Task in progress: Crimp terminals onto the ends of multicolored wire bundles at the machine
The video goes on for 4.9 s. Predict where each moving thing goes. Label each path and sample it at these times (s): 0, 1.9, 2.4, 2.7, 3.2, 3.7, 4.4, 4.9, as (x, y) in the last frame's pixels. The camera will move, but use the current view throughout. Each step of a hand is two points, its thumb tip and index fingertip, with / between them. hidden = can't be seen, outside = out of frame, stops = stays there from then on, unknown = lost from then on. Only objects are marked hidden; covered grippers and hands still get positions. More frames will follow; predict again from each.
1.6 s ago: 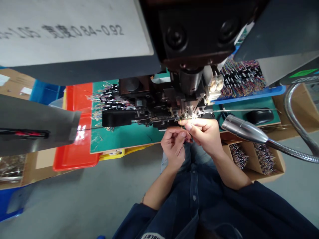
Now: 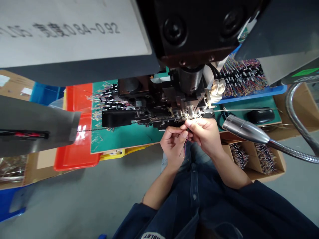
multicolored wire bundle with black sleeve: hidden hidden hidden (127, 126) (165, 151) (182, 150) (189, 156) (184, 154)
left hand: (185, 132)/(183, 134) (203, 157)/(205, 160) (140, 132)/(131, 123) (131, 126)/(128, 125) (171, 157)/(166, 158) (172, 150)/(178, 144) (186, 149)/(184, 148) (184, 146)/(181, 147)
right hand: (184, 119)/(180, 128) (277, 67)/(278, 77) unknown

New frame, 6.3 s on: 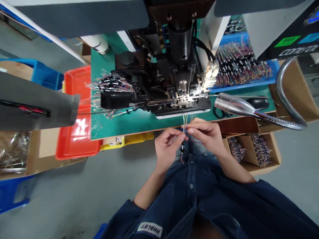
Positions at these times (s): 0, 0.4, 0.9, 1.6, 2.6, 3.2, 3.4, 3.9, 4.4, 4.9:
multicolored wire bundle with black sleeve: (183, 141) (184, 140) (181, 133) (180, 121) (179, 119) (178, 116) stops
left hand: (185, 135)/(182, 136) (186, 137)/(184, 139) (183, 129)/(180, 130) (179, 119)/(179, 122) (177, 117)/(177, 118) stops
right hand: (187, 131)/(184, 125) (186, 126)/(185, 126) (185, 122)/(180, 117) (179, 114)/(174, 114) (182, 106)/(178, 113) (182, 102)/(177, 112) (180, 104)/(177, 112) (182, 102)/(178, 112) (179, 103)/(177, 113) (182, 102)/(178, 112)

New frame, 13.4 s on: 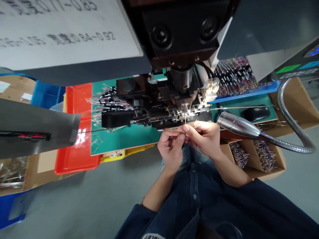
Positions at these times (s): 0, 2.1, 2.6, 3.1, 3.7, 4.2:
multicolored wire bundle with black sleeve: hidden hidden (133, 131) (152, 145) (184, 152) (186, 155)
left hand: (182, 134)/(180, 136) (143, 134)/(136, 130) (140, 132)/(136, 131) (154, 152)/(151, 149) (187, 158)/(182, 155) (182, 141)/(186, 140)
right hand: (182, 127)/(181, 136) (276, 73)/(271, 77) (273, 65)/(266, 69) (250, 129)/(245, 130) (180, 168)/(184, 168) (185, 168)/(186, 170)

